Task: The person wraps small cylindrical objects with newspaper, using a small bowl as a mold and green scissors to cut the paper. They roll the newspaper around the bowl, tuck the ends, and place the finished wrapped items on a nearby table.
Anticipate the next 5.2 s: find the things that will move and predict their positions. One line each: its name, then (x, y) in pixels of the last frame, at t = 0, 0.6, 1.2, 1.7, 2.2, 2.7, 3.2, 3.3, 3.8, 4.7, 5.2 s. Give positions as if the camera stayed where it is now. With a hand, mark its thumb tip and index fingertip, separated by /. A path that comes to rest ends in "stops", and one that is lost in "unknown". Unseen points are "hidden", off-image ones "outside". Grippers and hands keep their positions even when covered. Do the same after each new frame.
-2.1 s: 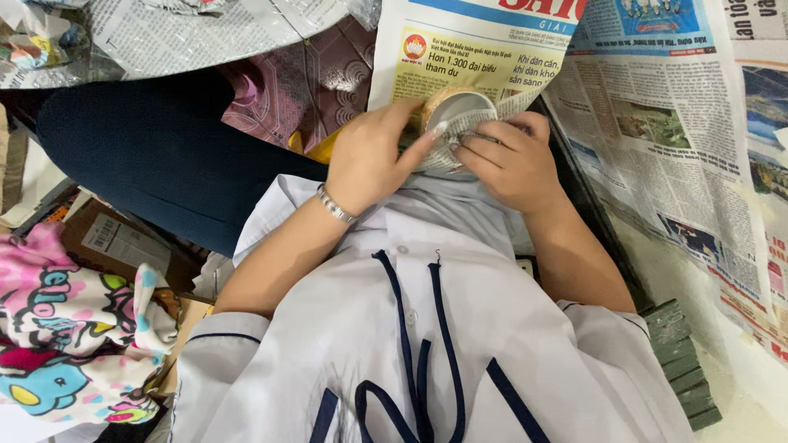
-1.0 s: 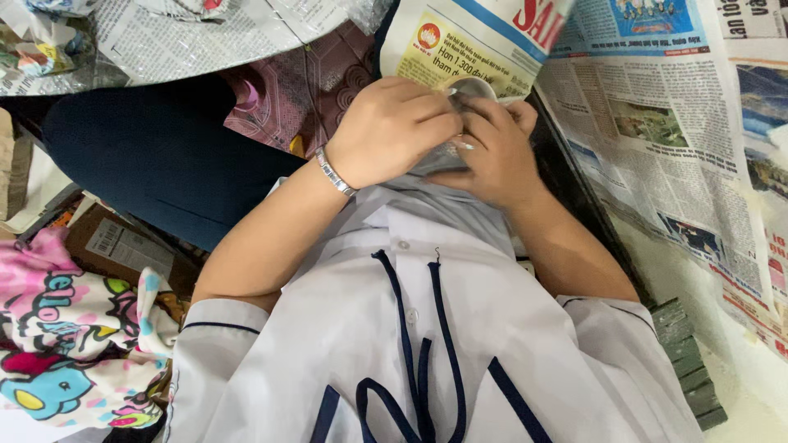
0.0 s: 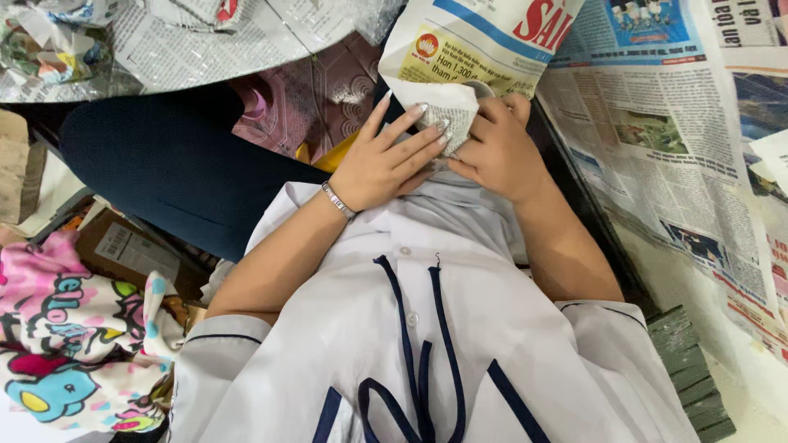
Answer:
small round ceramic bowl: (475, 96) (437, 102) hidden hidden hidden hidden hidden hidden hidden hidden hidden
newspaper sheet with yellow panel and red masthead: (468, 64) (469, 72) (463, 82) (451, 84) (458, 91) (443, 86) (456, 146) (454, 146) (450, 170) (456, 90) (440, 122)
left hand: (426, 170)/(442, 142) (428, 153)/(427, 140) (429, 160)/(429, 149) (426, 158)/(432, 149) (425, 147)/(400, 87) (421, 125)/(429, 96) (428, 168)/(419, 115) (432, 178)/(422, 122) (437, 175)/(442, 135) (442, 178)/(405, 93) (443, 185)/(417, 102)
right hand: (442, 164)/(445, 142) (529, 124)/(544, 93) (484, 142)/(479, 120) (452, 167)/(470, 151) (441, 167)/(469, 153) (398, 195)/(429, 159) (517, 161)/(454, 63) (523, 146)/(450, 72) (488, 159)/(446, 138) (442, 141)/(440, 104) (434, 139)/(441, 50)

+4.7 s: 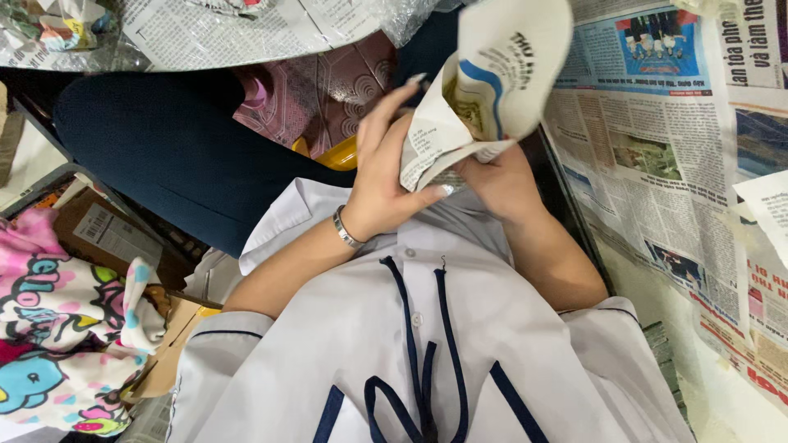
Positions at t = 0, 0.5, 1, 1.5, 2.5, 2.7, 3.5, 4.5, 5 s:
newspaper sheet with yellow panel and red masthead: (468, 111) (452, 141) (434, 136) (439, 205) (418, 158) (414, 150) (428, 162) (407, 173) (413, 144)
left hand: (448, 194)/(421, 109) (448, 201)/(433, 120) (431, 159)/(423, 130) (434, 210)/(448, 184) (382, 136)/(407, 111) (394, 156)/(401, 106) (423, 141)/(437, 127) (398, 135)/(414, 150) (419, 147)/(399, 96)
right hand: (448, 157)/(449, 122) (442, 156)/(459, 73) (443, 186)/(446, 91) (464, 248)/(404, 150) (409, 203)/(418, 183) (417, 179)/(426, 162) (419, 206)/(435, 187) (400, 191)/(403, 184) (441, 106)/(425, 139)

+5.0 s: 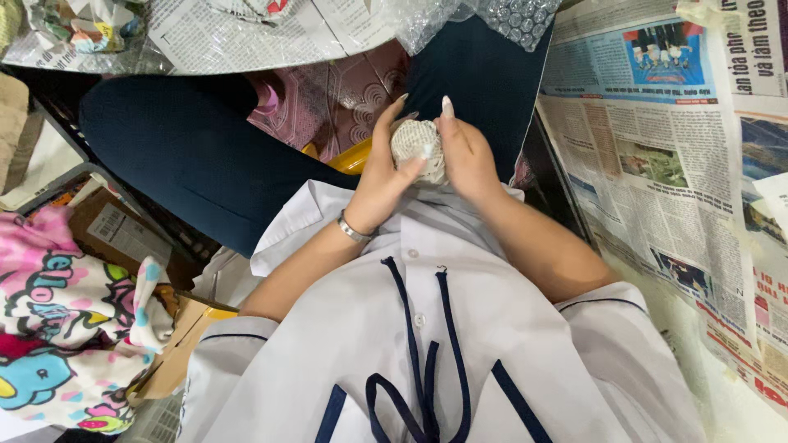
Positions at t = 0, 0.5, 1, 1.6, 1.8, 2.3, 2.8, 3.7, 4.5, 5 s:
newspaper sheet with yellow panel and red masthead: (419, 150) (413, 159) (411, 169) (407, 166) (408, 167) (417, 147) (422, 162) (160, 116) hidden hidden
left hand: (424, 153)/(406, 103) (407, 132)/(426, 112) (386, 138)/(416, 130) (379, 140)/(401, 125) (384, 138)/(409, 128) (376, 146)/(405, 106) (413, 159)/(419, 112) (163, 157)/(91, 53) (114, 47)/(70, 13) (113, 40)/(79, 4)
right hand: (446, 113)/(431, 145) (415, 177)/(400, 141) (429, 144)/(404, 160) (426, 152)/(426, 154) (418, 162)/(422, 168) (452, 140)/(445, 150) (456, 165)/(415, 136) (178, 151)/(100, 56) outside outside

